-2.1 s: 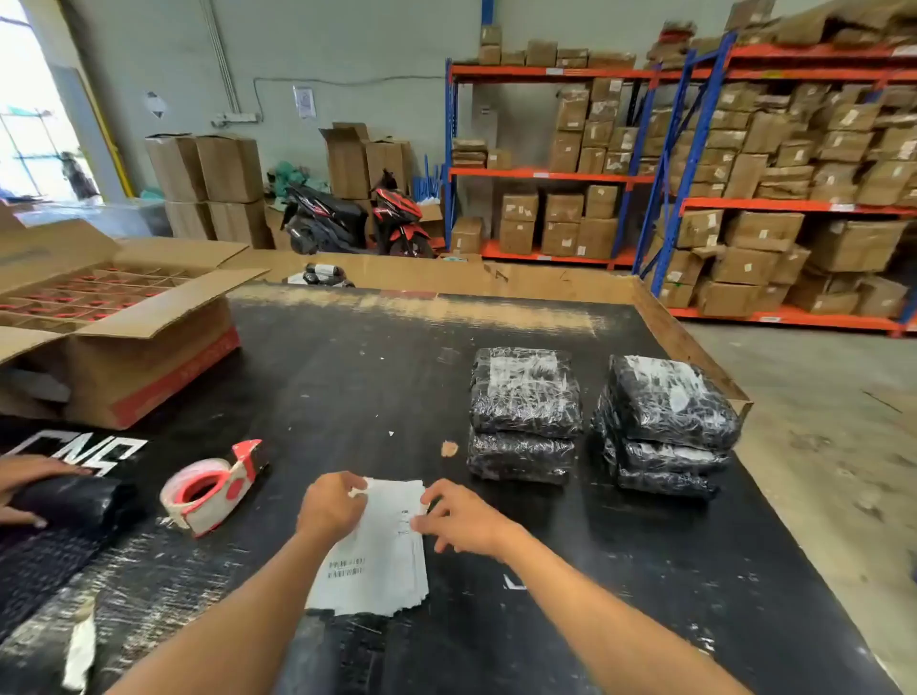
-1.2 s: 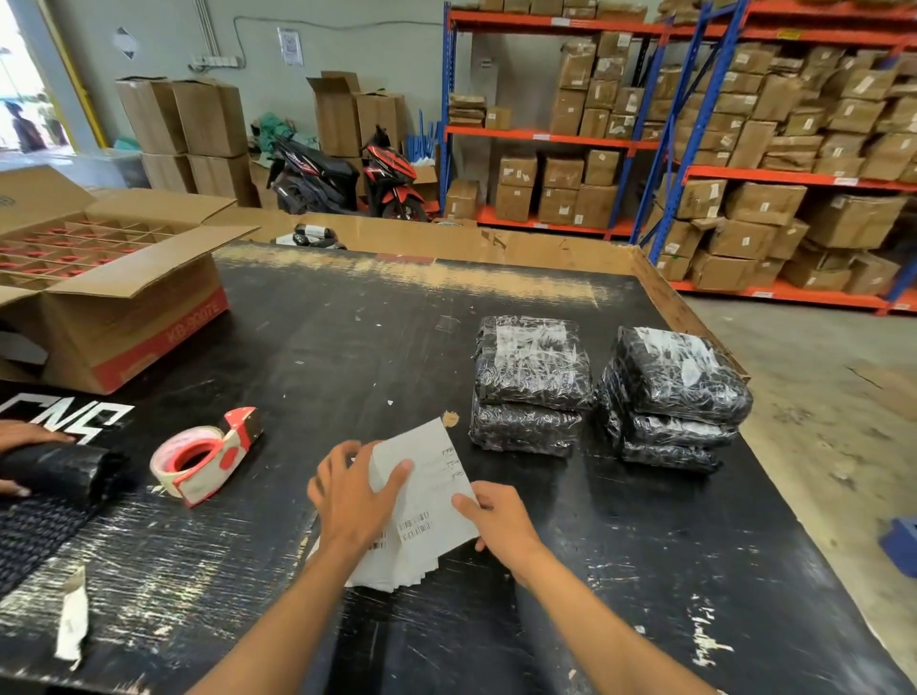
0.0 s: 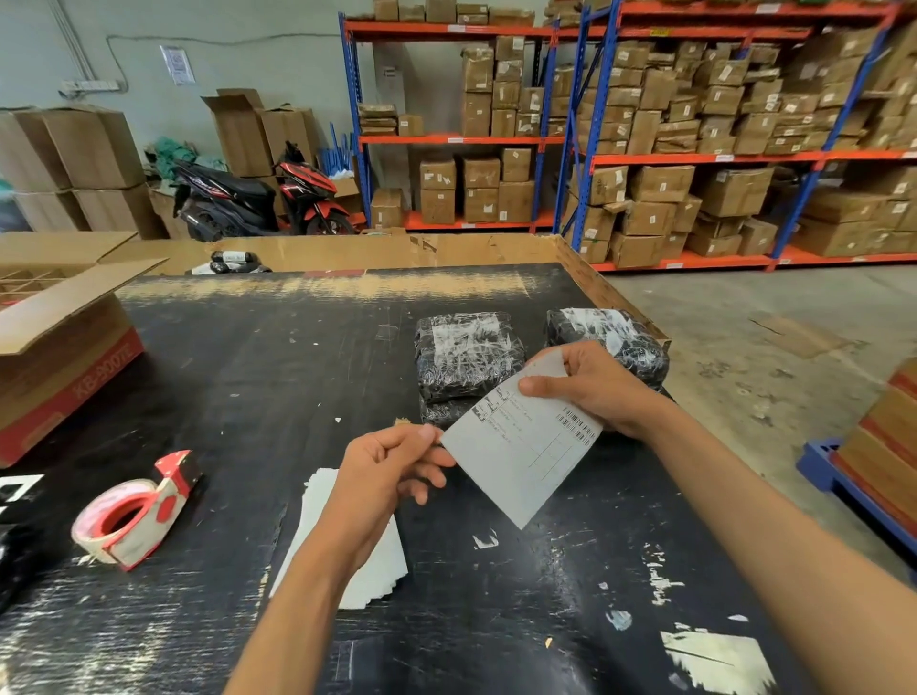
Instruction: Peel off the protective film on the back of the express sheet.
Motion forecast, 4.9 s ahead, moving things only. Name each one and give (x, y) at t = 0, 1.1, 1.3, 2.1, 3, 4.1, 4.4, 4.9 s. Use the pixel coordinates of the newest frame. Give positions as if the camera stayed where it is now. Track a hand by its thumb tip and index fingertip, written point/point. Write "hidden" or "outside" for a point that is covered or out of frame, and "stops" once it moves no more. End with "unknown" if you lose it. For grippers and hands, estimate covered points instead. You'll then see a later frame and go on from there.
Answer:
white shipping label with barcodes: (521, 441) (525, 436) (519, 437) (491, 486) (483, 480) (481, 428) (465, 446) (516, 453)
white label backing film: hidden hidden hidden hidden hidden hidden (437, 444) (345, 426)
left hand: (431, 431)/(450, 442) (441, 432)/(459, 450) (445, 428)/(463, 441) (459, 418)/(479, 432) (473, 411)/(486, 426) (437, 428)/(471, 443) (425, 437)/(421, 464) (300, 425)/(301, 442)
right hand: (520, 386)/(514, 381) (517, 388)/(514, 386) (510, 394)/(509, 383) (499, 397)/(498, 385) (481, 426)/(480, 429) (474, 450)/(477, 462) (494, 438)/(490, 452) (573, 463)/(574, 474)

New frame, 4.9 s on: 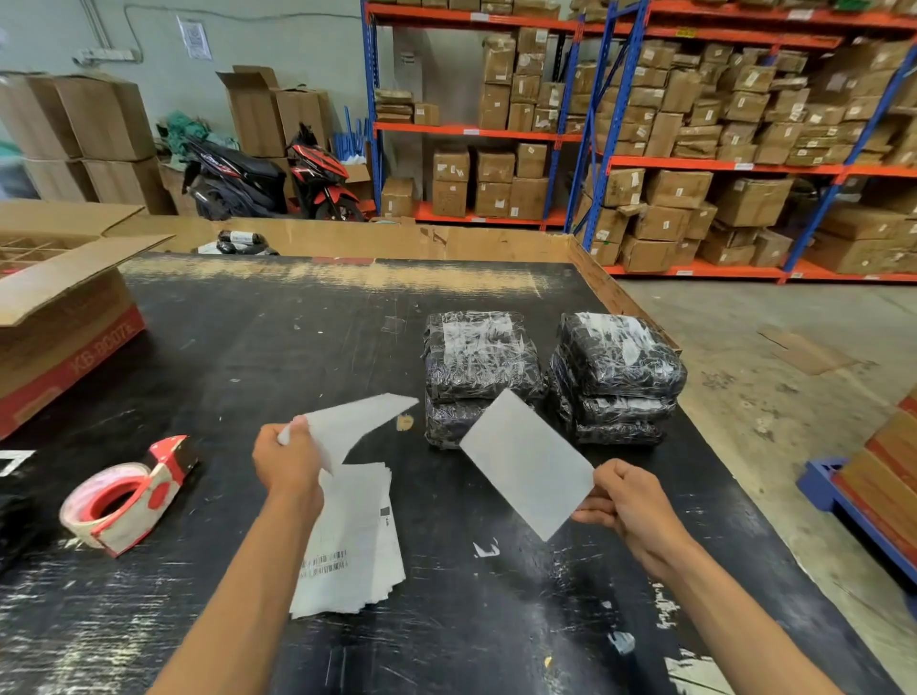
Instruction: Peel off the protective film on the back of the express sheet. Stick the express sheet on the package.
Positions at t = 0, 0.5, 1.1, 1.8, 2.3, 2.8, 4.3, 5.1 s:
white shipping label with barcodes: (526, 463) (499, 501) (468, 491) (475, 447) (514, 366) (494, 320) (486, 334) (487, 334)
white label backing film: (348, 423) (358, 428) (364, 434) stops
left hand: (301, 419)/(302, 436) (346, 421)/(333, 428) (446, 466)/(450, 490) (453, 442)/(453, 432) (477, 374)/(474, 361) (462, 343)/(460, 325) (472, 387)/(469, 324) (478, 347)/(459, 309)
right hand: (583, 476)/(584, 488) (527, 482)/(527, 495) (483, 488)/(484, 494) (501, 510)/(505, 474) (531, 379)/(526, 383) (509, 334)/(509, 333) (492, 335)/(507, 306) (486, 377)/(508, 316)

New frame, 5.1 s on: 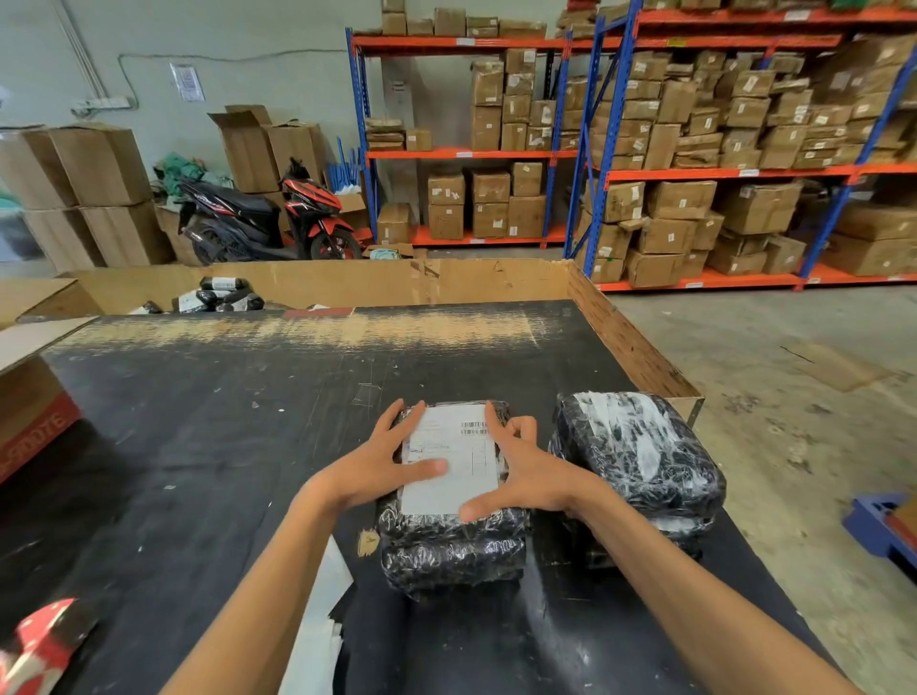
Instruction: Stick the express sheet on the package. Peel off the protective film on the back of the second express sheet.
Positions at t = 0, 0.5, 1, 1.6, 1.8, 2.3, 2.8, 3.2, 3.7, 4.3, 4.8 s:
white shipping label with barcodes: (451, 459) (452, 457) (452, 457) (460, 468) (481, 445) (458, 672) outside outside stops
black plastic-wrapped package: (453, 474) (453, 474) (453, 474) (454, 469) (467, 434) (455, 639) outside outside stops
left hand: (447, 462)/(427, 400) (420, 426)/(423, 402) (402, 419)/(421, 414) (411, 460)/(384, 428) (423, 435)/(377, 387) (385, 591)/(359, 545) outside/(402, 690) outside/(328, 690) outside outside/(175, 678) outside
right hand: (457, 507)/(489, 406) (488, 431)/(477, 402) (491, 408)/(480, 408) (468, 473)/(501, 430) (478, 455)/(527, 398) (497, 645)/(523, 573) outside outside/(436, 661) outside (323, 694)/(318, 690) (373, 658)/(370, 616)

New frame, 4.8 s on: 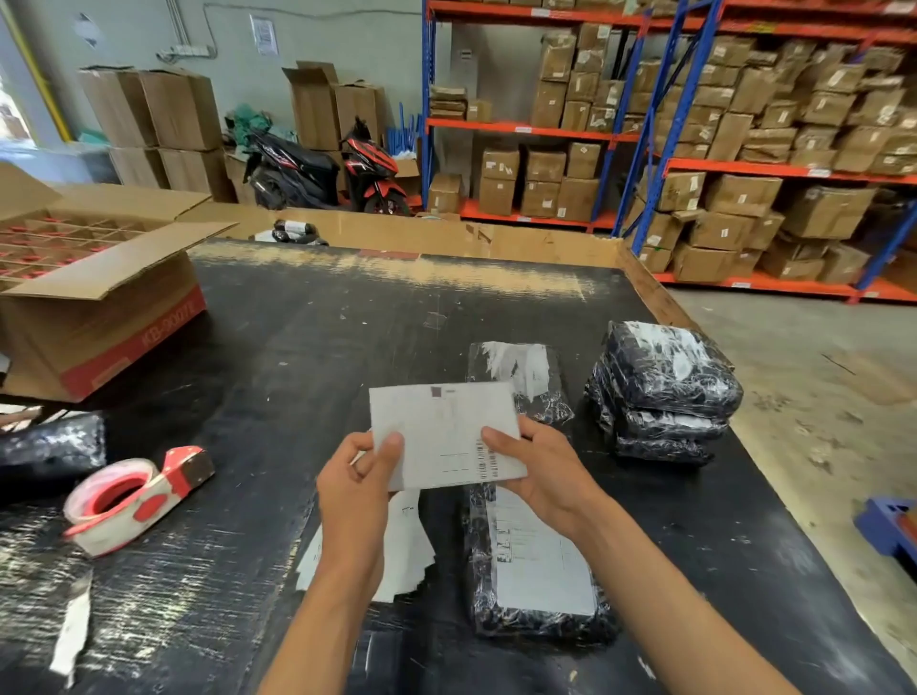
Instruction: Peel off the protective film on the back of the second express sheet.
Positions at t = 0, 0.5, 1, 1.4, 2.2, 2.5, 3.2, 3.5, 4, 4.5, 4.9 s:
white shipping label with square mark: (446, 436) (491, 447) (502, 453) (507, 458) (499, 501) (515, 529) (529, 518) (534, 515) (530, 521) (513, 530) (508, 519)
left hand: (398, 436)/(401, 448) (398, 430)/(428, 429) (409, 435)/(437, 449) (425, 445)/(445, 452) (470, 446)/(490, 455) (487, 442)/(508, 454) (512, 447)/(518, 458) (510, 451)/(520, 459) (519, 455)/(522, 462) (496, 462)/(513, 471) (505, 465)/(516, 477)
right hand: (480, 434)/(473, 420) (526, 416)/(511, 401) (538, 421)/(521, 403) (539, 425)/(522, 408) (520, 422)/(521, 405) (506, 466)/(496, 444) (511, 487)/(509, 454) (509, 482)/(501, 445) (505, 476)/(502, 450) (507, 495)/(523, 432) (509, 469)/(517, 435)

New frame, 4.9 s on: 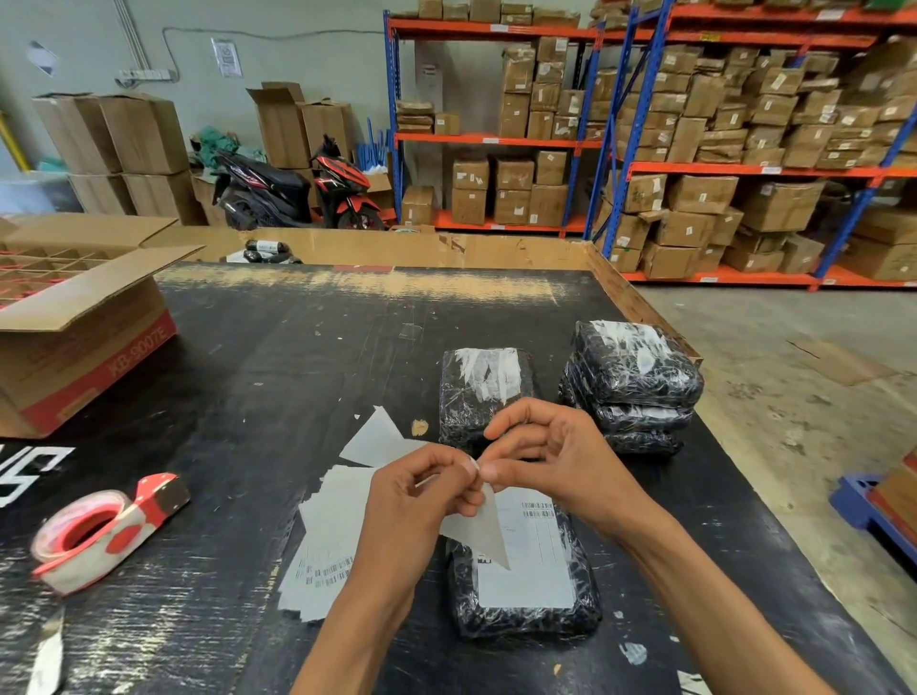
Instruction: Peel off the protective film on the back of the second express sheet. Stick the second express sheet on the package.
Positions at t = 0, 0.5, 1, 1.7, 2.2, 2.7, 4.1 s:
white shipping label with square mark: (473, 516) (465, 474) (479, 465) (490, 457) (515, 450) (537, 449) (526, 430)
white label backing film: hidden hidden (459, 432) (440, 481) (406, 449) (370, 446) (355, 457)
left hand: (472, 465)/(483, 477) (500, 465)/(501, 483) (459, 464)/(473, 476) (408, 442)/(424, 438) (369, 455)/(381, 452) (345, 450)/(343, 446) (493, 406)/(499, 404)
right hand: (474, 469)/(482, 436) (490, 466)/(499, 435) (499, 459)/(516, 436) (540, 447)/(530, 423) (570, 429)/(563, 414) (543, 432)/(533, 420) (549, 463)/(543, 428)

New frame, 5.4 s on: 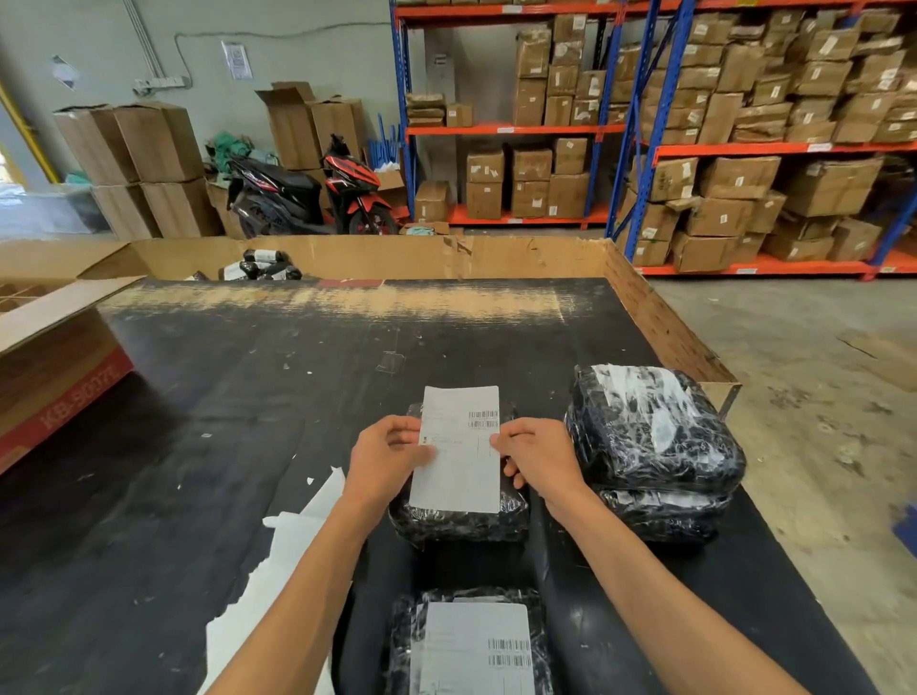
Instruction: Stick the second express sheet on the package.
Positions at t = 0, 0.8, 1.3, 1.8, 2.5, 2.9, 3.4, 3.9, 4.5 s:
left hand: (430, 452)/(425, 433) (454, 442)/(442, 397) (442, 428)/(439, 402) (445, 428)/(453, 409) (476, 461)/(446, 408) (430, 431)/(445, 410) (448, 412)/(443, 411) (425, 457)/(401, 442) (431, 459)/(403, 438)
right hand: (494, 438)/(493, 438) (494, 430)/(510, 391) (483, 445)/(472, 409) (481, 436)/(480, 400) (473, 510)/(492, 397) (472, 453)/(501, 395) (494, 412)/(509, 389) (489, 468)/(527, 455) (507, 458)/(519, 446)

